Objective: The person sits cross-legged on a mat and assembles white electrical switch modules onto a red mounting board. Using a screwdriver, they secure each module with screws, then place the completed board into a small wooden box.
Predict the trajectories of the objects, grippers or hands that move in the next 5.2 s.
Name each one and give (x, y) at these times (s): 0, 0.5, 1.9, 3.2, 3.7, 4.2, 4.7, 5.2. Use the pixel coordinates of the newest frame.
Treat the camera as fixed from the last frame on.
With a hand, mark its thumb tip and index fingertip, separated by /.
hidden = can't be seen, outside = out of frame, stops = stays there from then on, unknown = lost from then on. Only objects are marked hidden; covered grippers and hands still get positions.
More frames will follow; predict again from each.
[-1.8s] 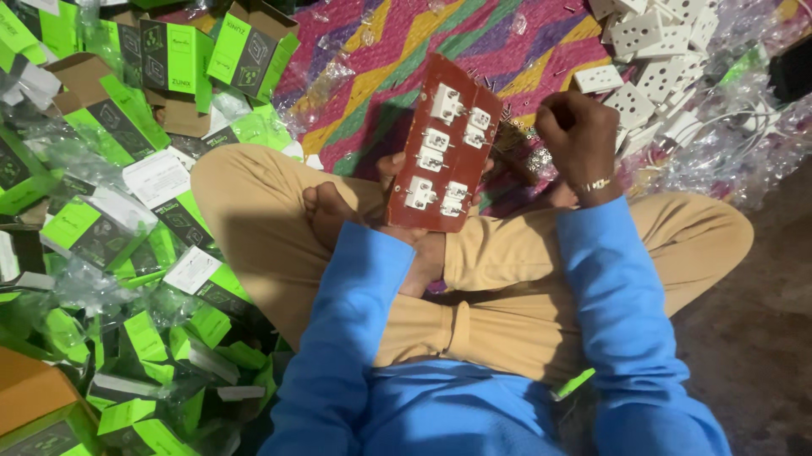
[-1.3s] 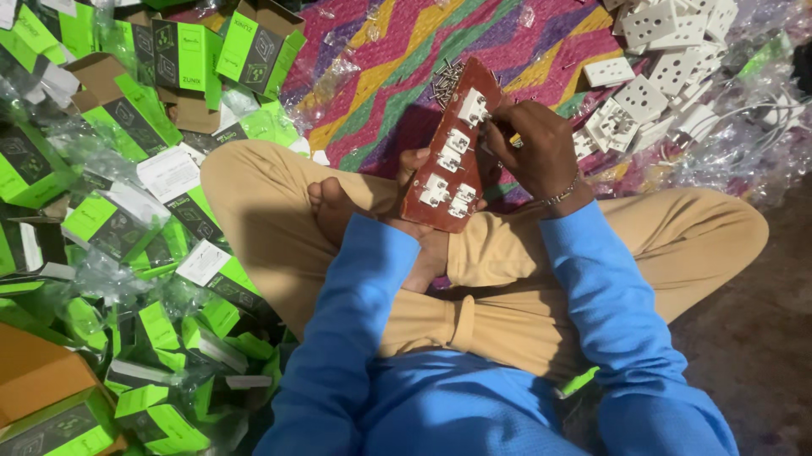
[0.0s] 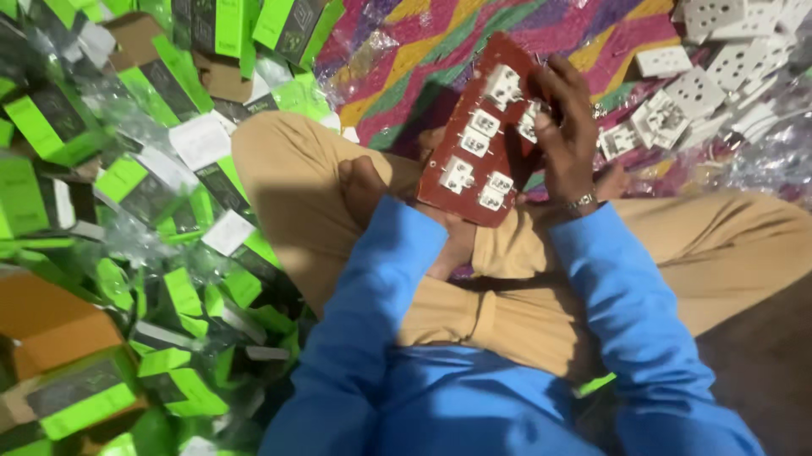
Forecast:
red mounting board with white switch modules: (486, 132) (484, 130) (470, 106) (467, 102) (489, 106) (479, 125) (469, 100) (486, 119)
left hand: (430, 138)/(462, 53) (430, 140)/(463, 56) (504, 162)/(498, 97) (499, 159)/(489, 92) (514, 154)/(509, 89) (498, 180)/(501, 112) (465, 129)/(468, 71) (453, 135)/(471, 64)
right hand: (543, 121)/(542, 78) (539, 129)/(519, 106) (531, 113)/(549, 111) (519, 119)/(523, 104) (521, 108)/(525, 86) (516, 100)/(516, 107) (559, 119)/(578, 138) (565, 125)/(583, 126)

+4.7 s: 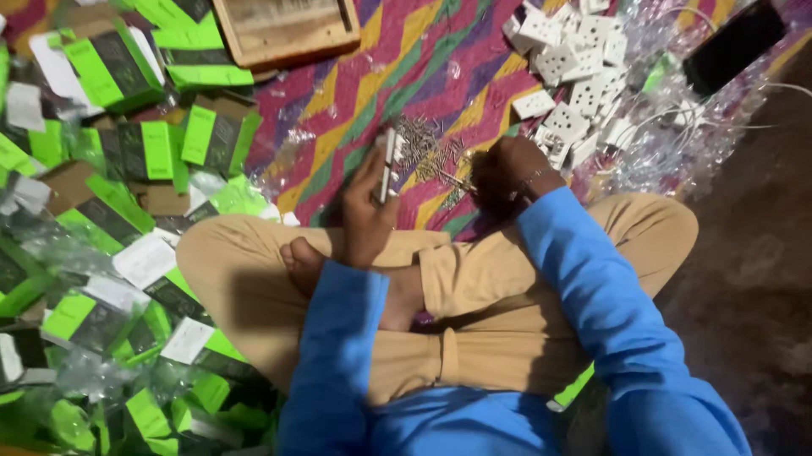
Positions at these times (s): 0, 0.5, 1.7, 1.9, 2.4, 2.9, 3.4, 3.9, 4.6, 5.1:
red mounting board with white switch modules: (388, 167) (406, 180) (440, 194) (443, 194) (445, 193) (448, 192) (446, 193) (448, 192) (451, 149) outside
left hand: (392, 192)/(381, 144) (381, 200)/(381, 139) (433, 202)/(440, 147) (438, 201)/(445, 148) (443, 204)/(451, 151) (444, 205)/(453, 151) (445, 202)/(450, 150) (445, 213)/(453, 155) (442, 194)/(446, 150) (344, 19)/outside
right hand: (475, 162)/(496, 173) (483, 164)/(499, 162) (455, 161)/(452, 151) (459, 158)/(459, 149) (469, 144)/(466, 128) (482, 143)/(469, 134) (462, 164)/(464, 133) (474, 144)/(475, 141) (457, 201)/(469, 186) (471, 209)/(476, 180)

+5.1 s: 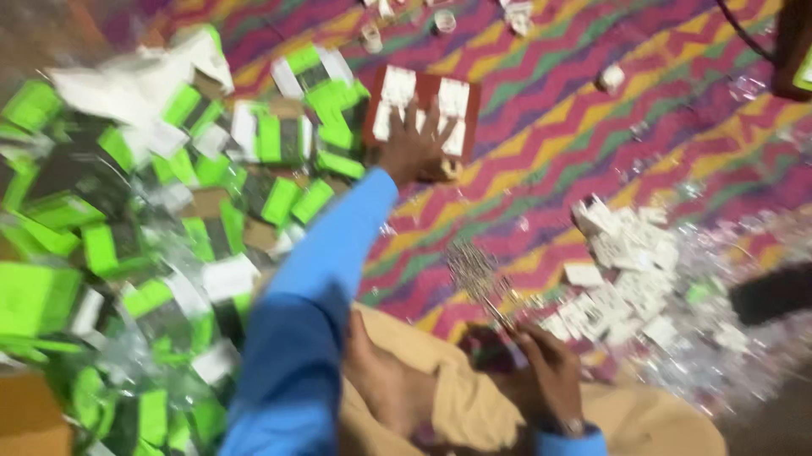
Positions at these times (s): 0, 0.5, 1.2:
red mounting board with white switch modules: (421, 114) (418, 143) (418, 139)
left hand: (454, 161)/(458, 113) (418, 196)/(436, 148) (439, 199)/(440, 137)
right hand: (507, 348)/(519, 323) (498, 342)/(496, 328) (481, 344)/(482, 331)

